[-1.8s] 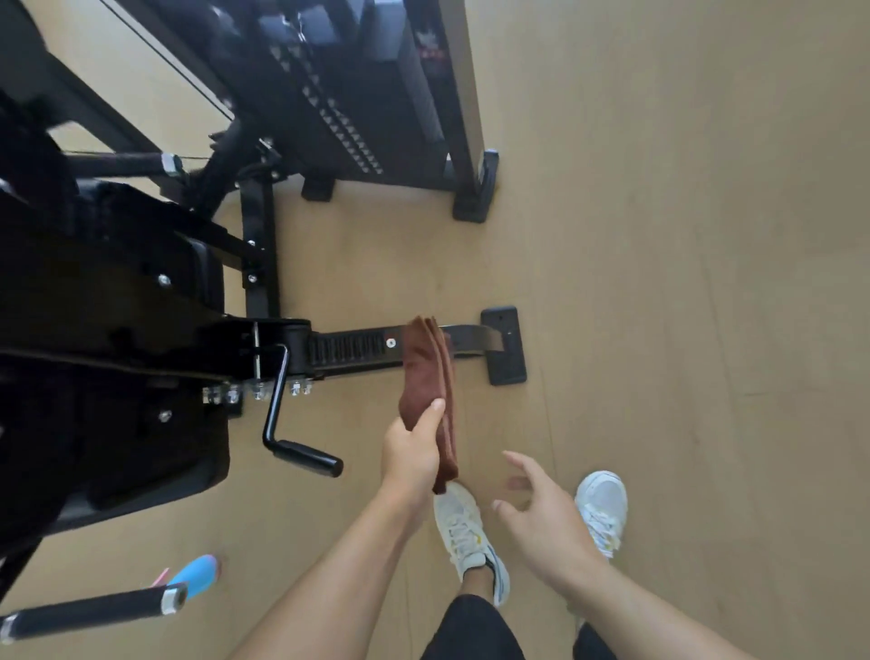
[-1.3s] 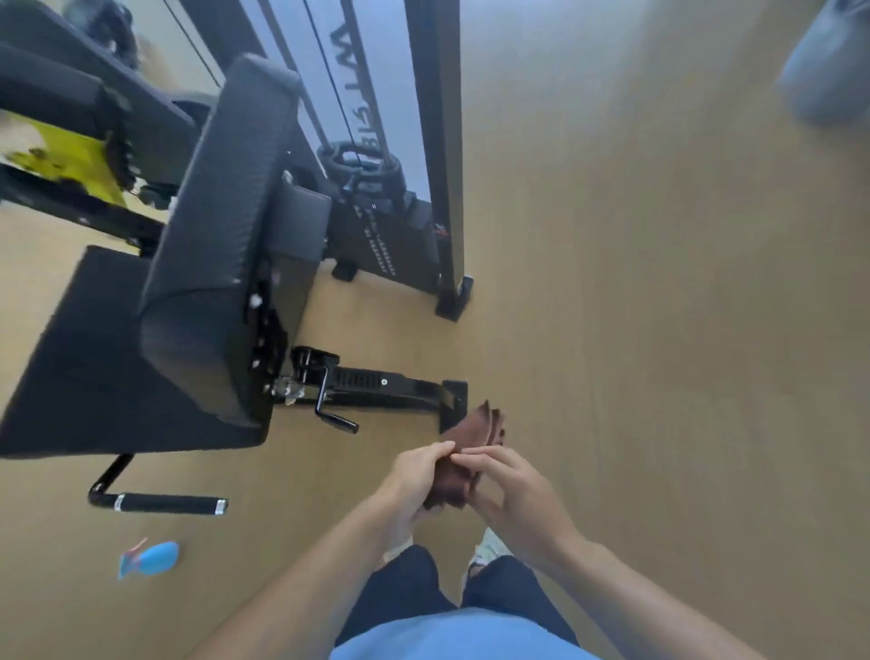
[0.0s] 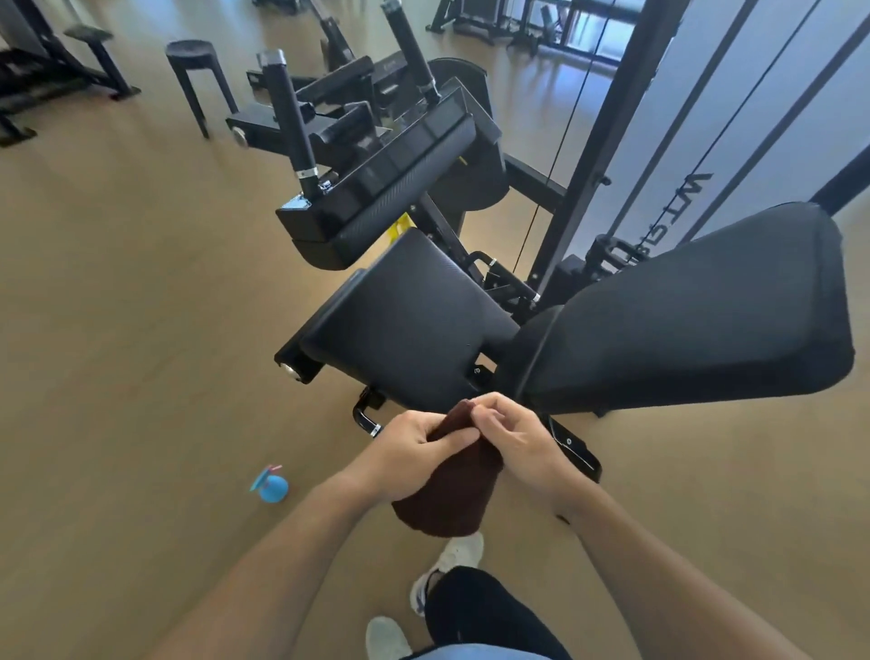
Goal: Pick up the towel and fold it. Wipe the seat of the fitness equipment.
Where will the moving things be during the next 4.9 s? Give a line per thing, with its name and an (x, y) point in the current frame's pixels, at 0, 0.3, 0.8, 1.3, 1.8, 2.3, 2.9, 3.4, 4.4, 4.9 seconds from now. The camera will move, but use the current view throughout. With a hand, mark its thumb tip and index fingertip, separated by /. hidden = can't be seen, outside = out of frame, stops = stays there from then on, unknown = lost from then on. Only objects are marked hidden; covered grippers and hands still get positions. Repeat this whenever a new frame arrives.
brown towel: (455, 479) (446, 403) (429, 369) (415, 338) (411, 374) (409, 334) (462, 288) (443, 344) (507, 314) (446, 270)
left hand: (478, 427)/(478, 443) (456, 348)/(463, 373) (391, 314)/(390, 336) (409, 319)/(422, 339) (401, 352)/(412, 357) (394, 317)/(397, 308) (419, 320)/(426, 301) (419, 321)/(429, 306) stops
right hand: (470, 408)/(459, 416) (448, 463)/(442, 442) (465, 388)/(457, 388) (414, 331)/(414, 324) (436, 368)/(420, 374) (423, 336)/(448, 334) (452, 298)/(466, 287) (422, 356)/(443, 349) (495, 322)/(517, 314) (433, 276)/(453, 260)

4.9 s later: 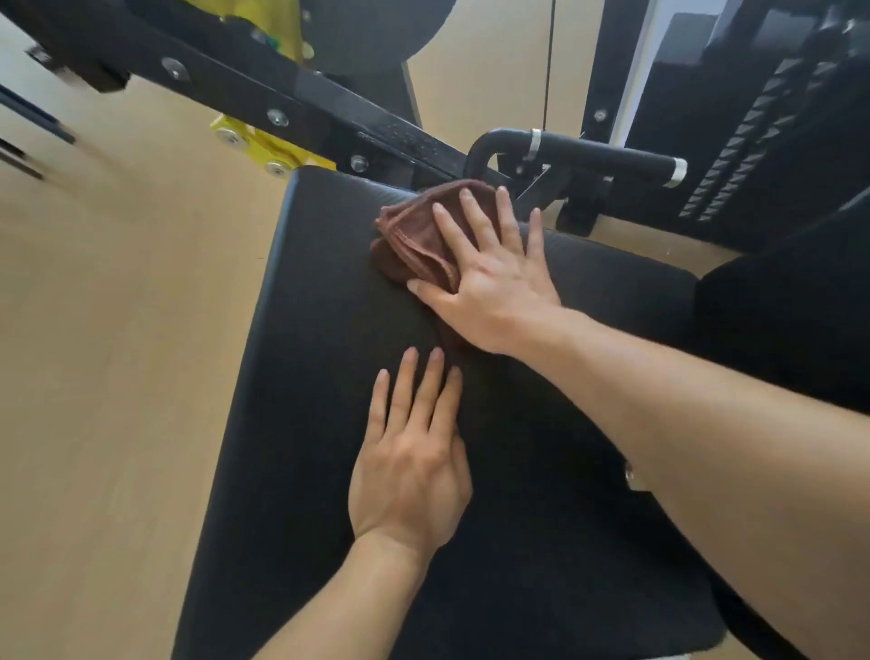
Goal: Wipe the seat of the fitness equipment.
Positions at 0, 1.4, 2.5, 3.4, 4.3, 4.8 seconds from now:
brown towel: (435, 235) (282, 411) (406, 189) outside outside (507, 597)
left hand: (445, 424)/(447, 368) (177, 507)/(215, 432) (383, 426)/(342, 374) (416, 467)/(404, 411) (416, 461)/(415, 411) (414, 460)/(417, 413)
right hand: (413, 275)/(441, 199) (292, 443)/(228, 406) (403, 210)/(397, 159) outside outside (456, 630)/(525, 541)

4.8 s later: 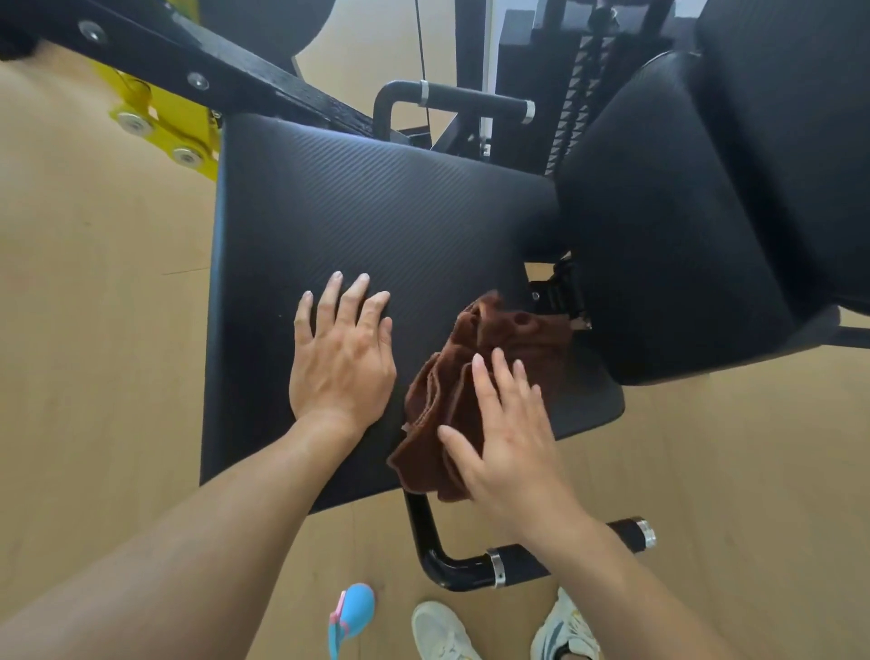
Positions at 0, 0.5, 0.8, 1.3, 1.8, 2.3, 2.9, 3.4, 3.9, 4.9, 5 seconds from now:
brown towel: (473, 388) (495, 266) (489, 321) (497, 248) (438, 209) (551, 357) (315, 446) (274, 383) (275, 283) (201, 285) (178, 332)
left hand: (382, 320)/(376, 294) (385, 325)/(376, 291) (386, 322)/(377, 286) (385, 327)/(378, 290) (385, 328)/(380, 292) (389, 328)/(379, 286) (141, 486)/(140, 438) (111, 519)/(104, 460) (123, 398)/(120, 349) (136, 380)/(150, 340) (131, 389)/(144, 355)
right hand: (442, 418)/(477, 351) (486, 243)/(505, 210) (478, 353)/(456, 315) (477, 222)/(496, 196) (409, 194)/(391, 184) (556, 366)/(548, 330) (268, 476)/(270, 432) (193, 393)/(240, 310) (215, 285)/(244, 209) (140, 327)/(178, 271) (131, 387)/(164, 320)

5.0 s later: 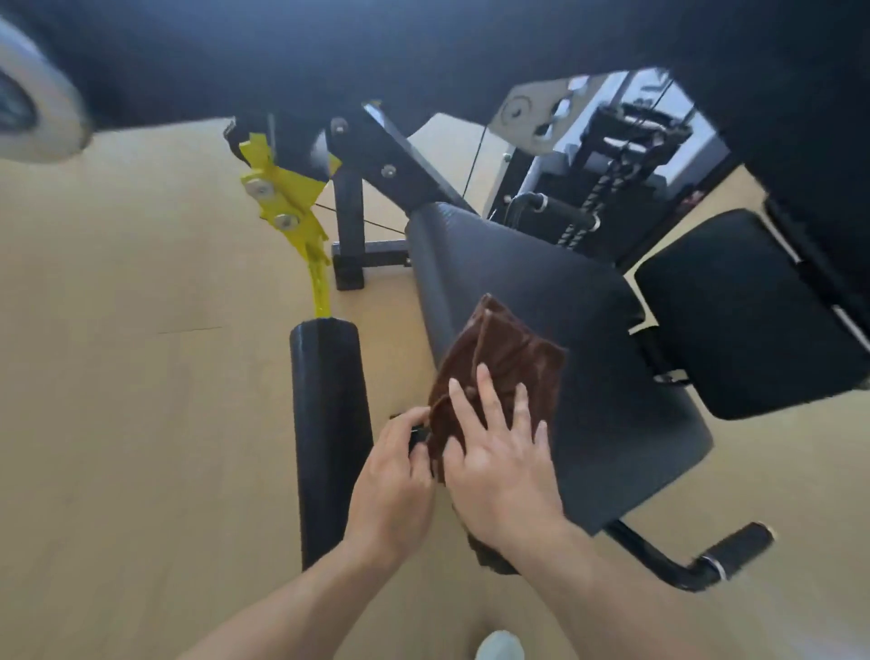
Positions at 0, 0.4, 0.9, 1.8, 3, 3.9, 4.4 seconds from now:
brown towel: (495, 378) (488, 355) (454, 260) (505, 408) (442, 255) (529, 437) (622, 438)
left hand: (425, 435)/(438, 402) (418, 372)/(422, 350) (403, 381)/(411, 372) (420, 444)/(432, 425) (407, 346)/(414, 321) (531, 465)/(520, 408) (680, 502)/(669, 456)
right hand: (448, 430)/(458, 370) (430, 361)/(494, 304) (412, 272)/(448, 212) (462, 469)/(478, 413) (414, 269)/(411, 222) (486, 502)/(495, 441) (621, 465)/(591, 442)

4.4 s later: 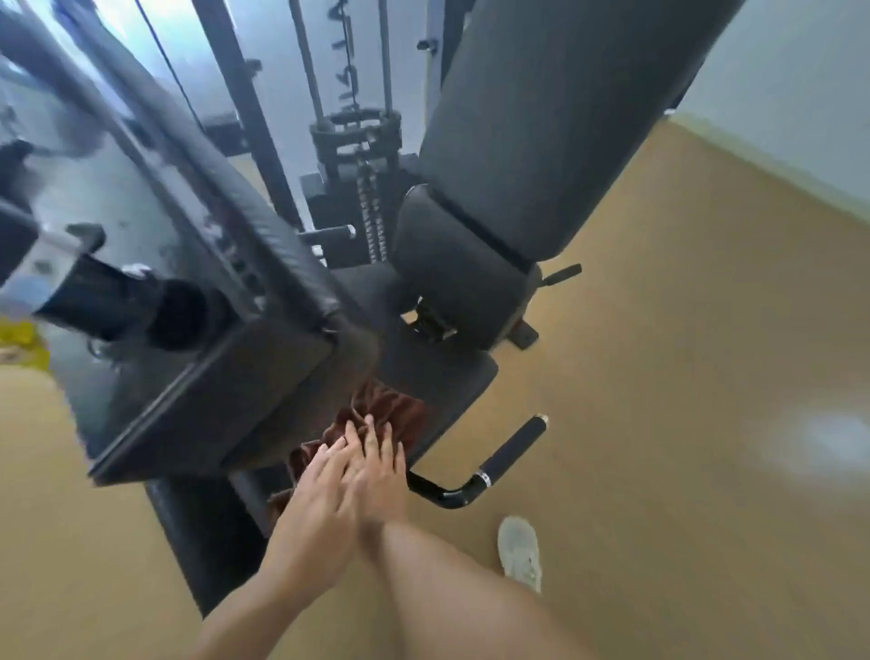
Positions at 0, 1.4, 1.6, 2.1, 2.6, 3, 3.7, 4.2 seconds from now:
brown towel: (364, 425) (298, 313) (298, 315) (293, 302) (325, 283) (242, 297) (341, 278) (274, 317)
left hand: (357, 471)/(359, 435) (384, 456)/(350, 380) (373, 461)/(359, 419) (375, 470)/(358, 407) (355, 447)/(351, 402) (365, 446)/(351, 400) (349, 437)/(349, 399) (402, 442)/(345, 375)
right hand: (351, 452)/(354, 436) (290, 326)/(269, 311) (304, 313)/(280, 293) (281, 310)/(268, 304) (331, 276)/(319, 259) (223, 301)/(205, 298) (339, 263)/(333, 258) (275, 357)/(256, 323)

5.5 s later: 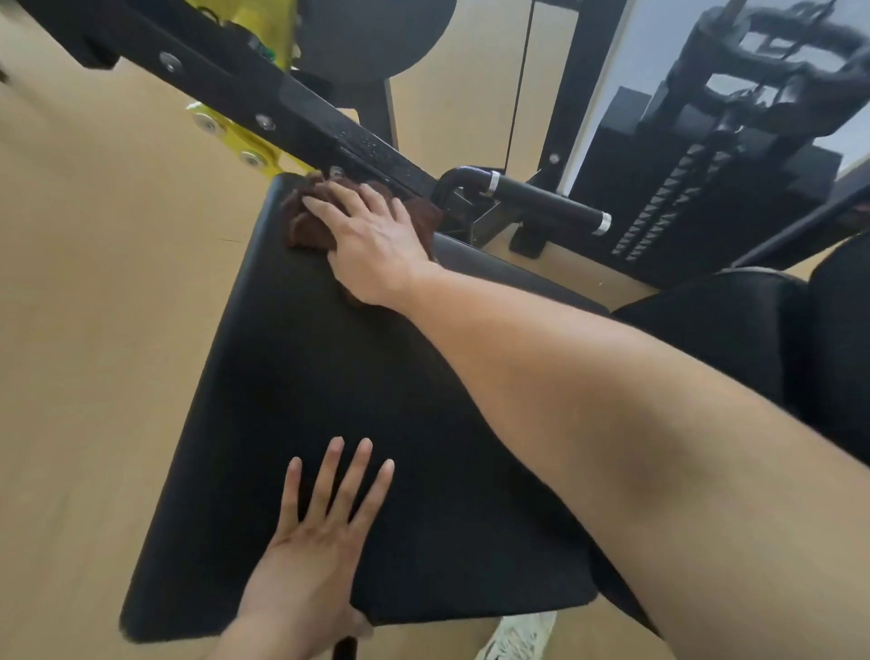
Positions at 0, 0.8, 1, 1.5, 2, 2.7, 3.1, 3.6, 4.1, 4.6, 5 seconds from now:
brown towel: (353, 225) (515, 450) (504, 552) outside outside (306, 554) (298, 550) (275, 578) (451, 623) outside outside
left hand: (387, 608)/(378, 454) (372, 630)/(379, 463) (377, 624)/(381, 459) outside outside (240, 612)/(233, 540) (140, 629)/(132, 565) outside/(140, 597) outside outside outside
right hand: (339, 248)/(314, 201) (484, 490)/(496, 411) (474, 594)/(476, 513) outside outside (263, 567)/(261, 493) (243, 560)/(289, 467) (210, 640)/(180, 580) (479, 627)/(451, 567) outside unknown

